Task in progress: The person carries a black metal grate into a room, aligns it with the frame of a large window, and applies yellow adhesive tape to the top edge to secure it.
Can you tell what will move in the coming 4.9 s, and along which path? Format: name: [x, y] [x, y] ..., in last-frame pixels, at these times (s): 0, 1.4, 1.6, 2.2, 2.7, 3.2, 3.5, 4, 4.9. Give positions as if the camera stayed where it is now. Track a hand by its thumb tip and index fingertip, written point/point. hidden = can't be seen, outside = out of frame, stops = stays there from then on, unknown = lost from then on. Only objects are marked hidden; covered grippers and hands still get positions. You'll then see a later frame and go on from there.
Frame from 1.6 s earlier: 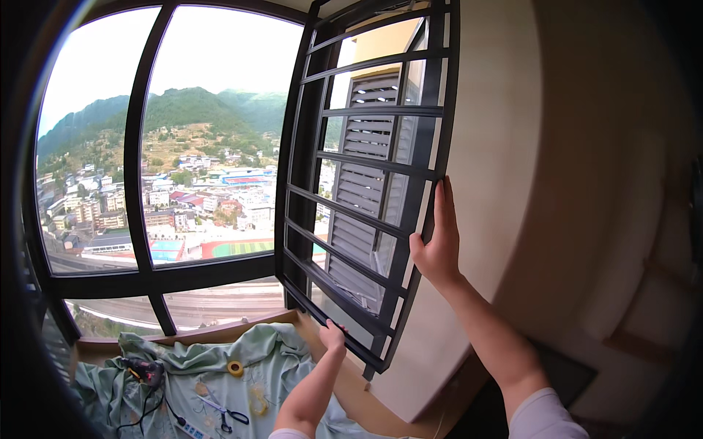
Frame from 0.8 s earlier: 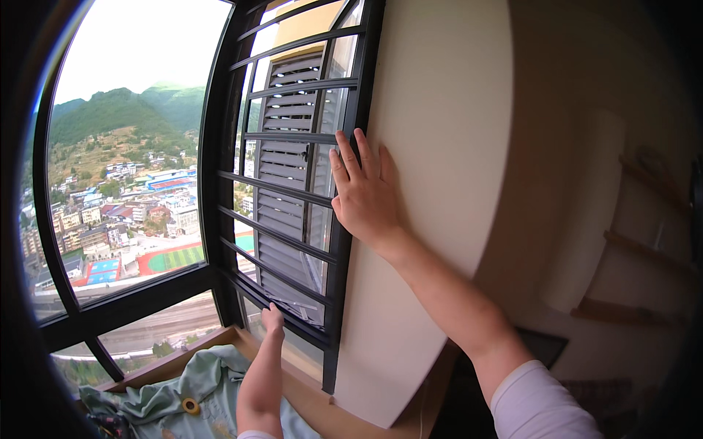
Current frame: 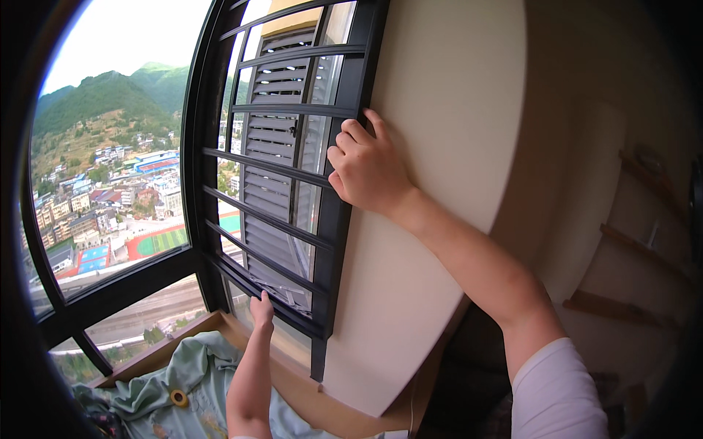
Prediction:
black metal grate: [277, 137] [283, 233] [276, 128] [287, 122] stops
left hand: [263, 292]/[264, 297] [282, 287]/[270, 291] [265, 300]/[245, 302] [276, 292]/[256, 295] [273, 292]/[257, 294] [272, 293]/[257, 294] [271, 292]/[257, 293] stops
right hand: [337, 168]/[345, 163] [358, 187]/[357, 151] [339, 218]/[337, 175] [349, 214]/[349, 169] [345, 213]/[346, 168] [348, 215]/[350, 169] stops

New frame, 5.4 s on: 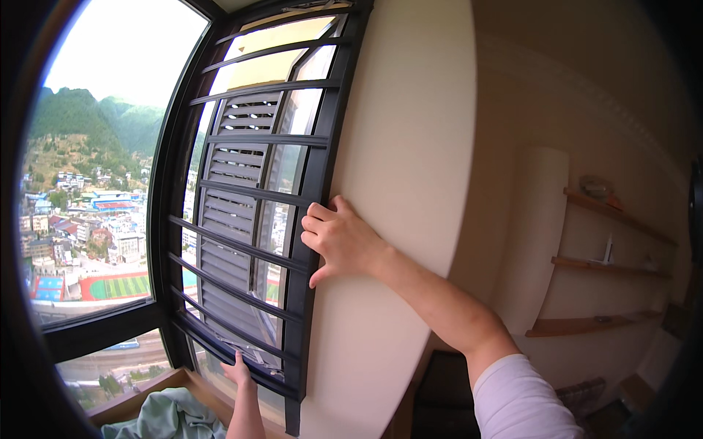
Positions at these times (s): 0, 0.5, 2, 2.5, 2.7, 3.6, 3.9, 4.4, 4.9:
black metal grate: [253, 193] [250, 241] [235, 300] [238, 289] [239, 292] [243, 194] [244, 194] [247, 193] [248, 242]
left hand: [236, 352]/[225, 356] [242, 348]/[228, 358] [227, 351]/[210, 360] [230, 347]/[218, 356] [229, 350]/[221, 357] [225, 357]/[221, 359] [226, 357]/[222, 358] [227, 358]/[221, 361] [231, 352]/[227, 357]
right hand: [317, 282]/[320, 242] [322, 274]/[322, 238] [304, 275]/[310, 246] unknown

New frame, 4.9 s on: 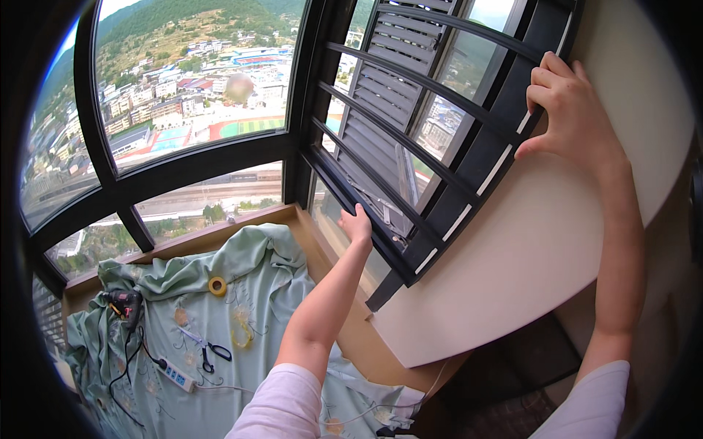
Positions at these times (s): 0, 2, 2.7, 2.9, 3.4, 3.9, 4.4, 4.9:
black metal grate: [431, 86] [400, 122] [376, 123] [380, 126] [385, 121] [397, 129] [402, 126] [411, 143]
right hand: [530, 149]/[551, 114] [456, 309]/[461, 291] [367, 416]/[360, 415] [361, 415]/[354, 416] [362, 420]/[357, 418] [373, 412]/[371, 415] [386, 397]/[382, 401] [422, 344]/[419, 331]

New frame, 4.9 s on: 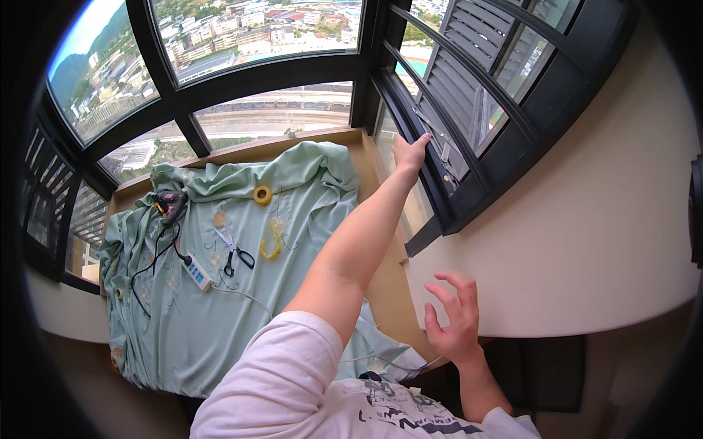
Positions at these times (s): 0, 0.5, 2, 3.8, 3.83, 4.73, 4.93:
black metal grate: [489, 82] [504, 44] [455, 113] [388, 177] [408, 173] stops
left hand: [427, 135]/[409, 135] [410, 140]/[406, 143] [339, 290]/[341, 288] outside/[299, 438] outside/[296, 438] [201, 404]/[195, 396] [212, 399]/[200, 384]
right hand: [434, 304]/[434, 287] [548, 116]/[607, 81] [488, 194]/[501, 183] [353, 347]/[350, 332] [349, 342]/[344, 326] [304, 435]/[301, 428] [320, 434]/[319, 427]

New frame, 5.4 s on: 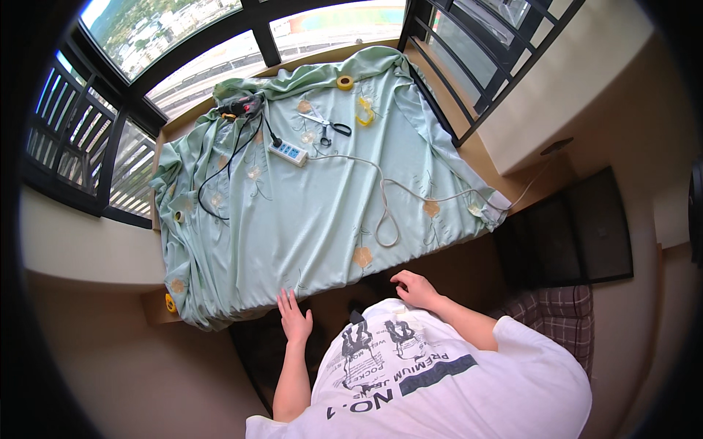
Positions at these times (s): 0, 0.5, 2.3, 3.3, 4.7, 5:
grey power strip cord: [382, 181] [382, 181] [408, 174] [392, 159] stops
right hand: [399, 289]/[394, 282] [388, 234]/[379, 216] [437, 198]/[429, 186] [339, 373]/[342, 377] [318, 219]/[315, 217] unknown

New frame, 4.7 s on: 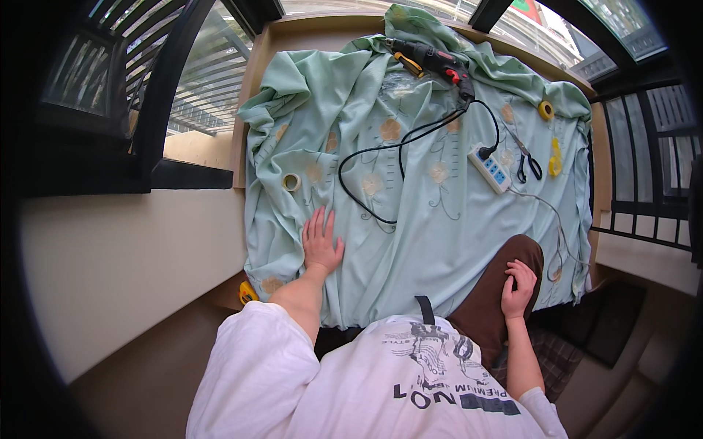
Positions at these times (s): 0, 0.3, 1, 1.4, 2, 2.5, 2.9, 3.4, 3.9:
small white tape roll: [291, 182] [291, 182] [291, 182] [381, 173] [506, 167] [495, 73] [511, 92] [497, 89] [571, 158]

